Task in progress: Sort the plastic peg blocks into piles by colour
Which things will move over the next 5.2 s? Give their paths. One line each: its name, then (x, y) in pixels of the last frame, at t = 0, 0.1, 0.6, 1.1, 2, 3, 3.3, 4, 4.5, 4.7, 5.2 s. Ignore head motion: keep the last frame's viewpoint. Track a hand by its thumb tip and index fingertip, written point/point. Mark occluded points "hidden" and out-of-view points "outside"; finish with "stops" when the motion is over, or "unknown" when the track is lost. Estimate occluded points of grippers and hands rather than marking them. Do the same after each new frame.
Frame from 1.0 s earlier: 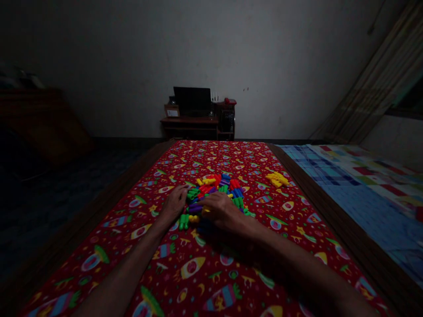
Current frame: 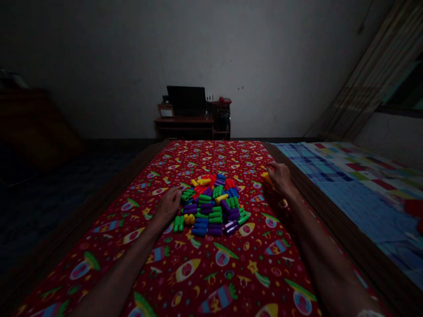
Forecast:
yellow peg block: (221, 198) (221, 198) (229, 181) (269, 177) hidden hidden hidden hidden hidden hidden hidden
yellow peg block: hidden hidden hidden hidden hidden (225, 183) (226, 181) (230, 178) (223, 176) (231, 168) hidden
right hand: (264, 167)/(260, 164) (253, 170)/(248, 168) (234, 181)/(233, 186) (277, 172)/(274, 170) (223, 192)/(220, 188) (259, 165)/(256, 164) (225, 184)/(221, 183) (231, 172)/(226, 169) (227, 172)/(223, 167) (237, 166)/(232, 161) (261, 164)/(255, 160)

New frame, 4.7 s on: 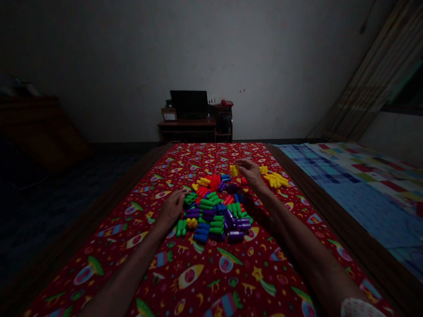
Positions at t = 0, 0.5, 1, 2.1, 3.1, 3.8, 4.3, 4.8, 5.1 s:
yellow peg block: (192, 224) (192, 224) (192, 224) (192, 224) (192, 224) (258, 168) (266, 169) hidden hidden
right hand: (240, 168)/(234, 163) (265, 166)/(258, 162) (206, 180)/(201, 175) (194, 188)/(194, 185) (231, 190)/(225, 190) (262, 169)/(257, 167) (271, 165)/(267, 165) (260, 183)/(258, 183) (263, 177)/(261, 179)

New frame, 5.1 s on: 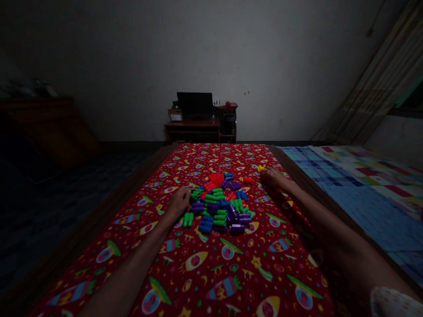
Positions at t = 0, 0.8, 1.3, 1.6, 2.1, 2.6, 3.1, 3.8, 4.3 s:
red peg block: (248, 180) (248, 178) (249, 176) (243, 168) stops
right hand: (265, 177)/(262, 179) (246, 187)/(246, 189) (251, 175)/(251, 181) (254, 178)/(251, 179) (256, 175)/(254, 172) (262, 176)/(261, 169) (271, 182)/(273, 171) (252, 173)/(249, 165) (244, 177)/(243, 180)

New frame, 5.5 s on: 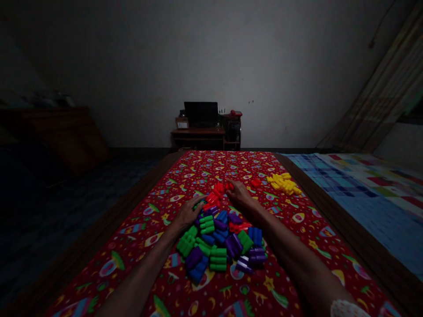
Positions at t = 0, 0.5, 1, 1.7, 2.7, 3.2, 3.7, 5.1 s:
red peg block: (228, 187) (250, 182) hidden hidden hidden hidden hidden hidden
red peg block: (213, 196) (213, 196) (213, 196) (213, 196) (243, 185) (257, 191) stops
red peg block: hidden hidden hidden hidden (218, 201) (218, 201) (219, 201) (235, 188)
left hand: (203, 202)/(207, 197) (204, 202)/(207, 196) (204, 203)/(207, 197) (204, 203)/(208, 197) (207, 206)/(211, 201) (207, 205)/(211, 202) (217, 199)/(215, 201) (234, 192)/(237, 189)
right hand: (229, 189)/(226, 181) (231, 190)/(223, 182) (239, 188)/(235, 183) (235, 190)/(229, 184) (242, 190)/(237, 183) (241, 203)/(237, 204) (243, 209)/(237, 210) (239, 207)/(233, 208)

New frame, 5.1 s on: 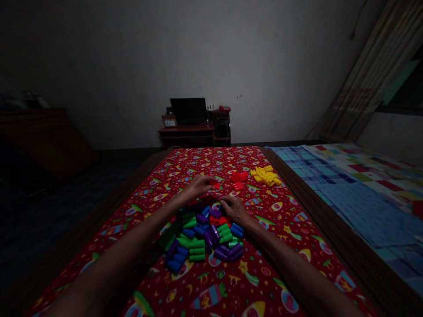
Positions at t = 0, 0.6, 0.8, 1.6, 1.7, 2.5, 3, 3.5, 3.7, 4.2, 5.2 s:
red peg block: (215, 185) (234, 178) hidden hidden hidden hidden hidden hidden hidden hidden hidden
red peg block: (191, 204) (191, 204) (191, 204) (200, 194) (204, 196) (232, 179) hidden hidden hidden hidden hidden
red peg block: (223, 221) (223, 221) (223, 221) (236, 192) (242, 189) hidden hidden hidden hidden hidden hidden
red peg block: (213, 220) (213, 220) (213, 220) (213, 220) (213, 220) (215, 216) (215, 213) (213, 205) (231, 180) hidden hidden
left hand: (216, 189)/(219, 185) (194, 199)/(197, 195) (186, 211)/(190, 205) (200, 199)/(201, 190) (204, 201)/(207, 193) (218, 221)/(222, 213) (209, 214)/(219, 208) (209, 203)/(212, 193) (206, 197)/(207, 193) (252, 265)/(257, 252) (234, 241)/(239, 232)
right hand: (220, 203)/(215, 204) (224, 201)/(223, 209) (224, 215)/(224, 218) (234, 192)/(234, 193) (241, 185)/(241, 185) (247, 183)/(245, 187) (249, 185)/(245, 186) (218, 209)/(214, 207) (229, 185)/(228, 184) (243, 178)/(240, 174) (228, 181)/(232, 171)

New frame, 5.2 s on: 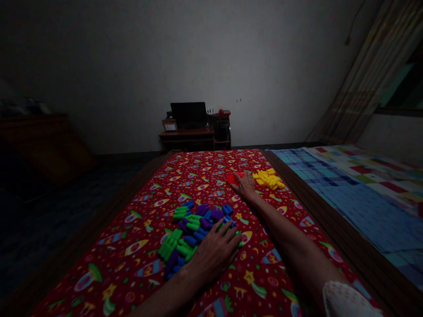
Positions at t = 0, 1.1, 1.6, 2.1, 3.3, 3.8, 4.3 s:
left hand: (239, 248)/(244, 238) (238, 248)/(244, 238) (238, 249)/(244, 239) (238, 248)/(244, 238) (237, 248)/(243, 238) (232, 235)/(235, 226) (196, 263)/(199, 232)
right hand: (231, 184)/(234, 174) (260, 182)/(267, 172) (256, 178)/(255, 171) (253, 170)/(257, 171) (263, 183)/(270, 170) (239, 212)/(233, 206) (226, 242)/(218, 221)

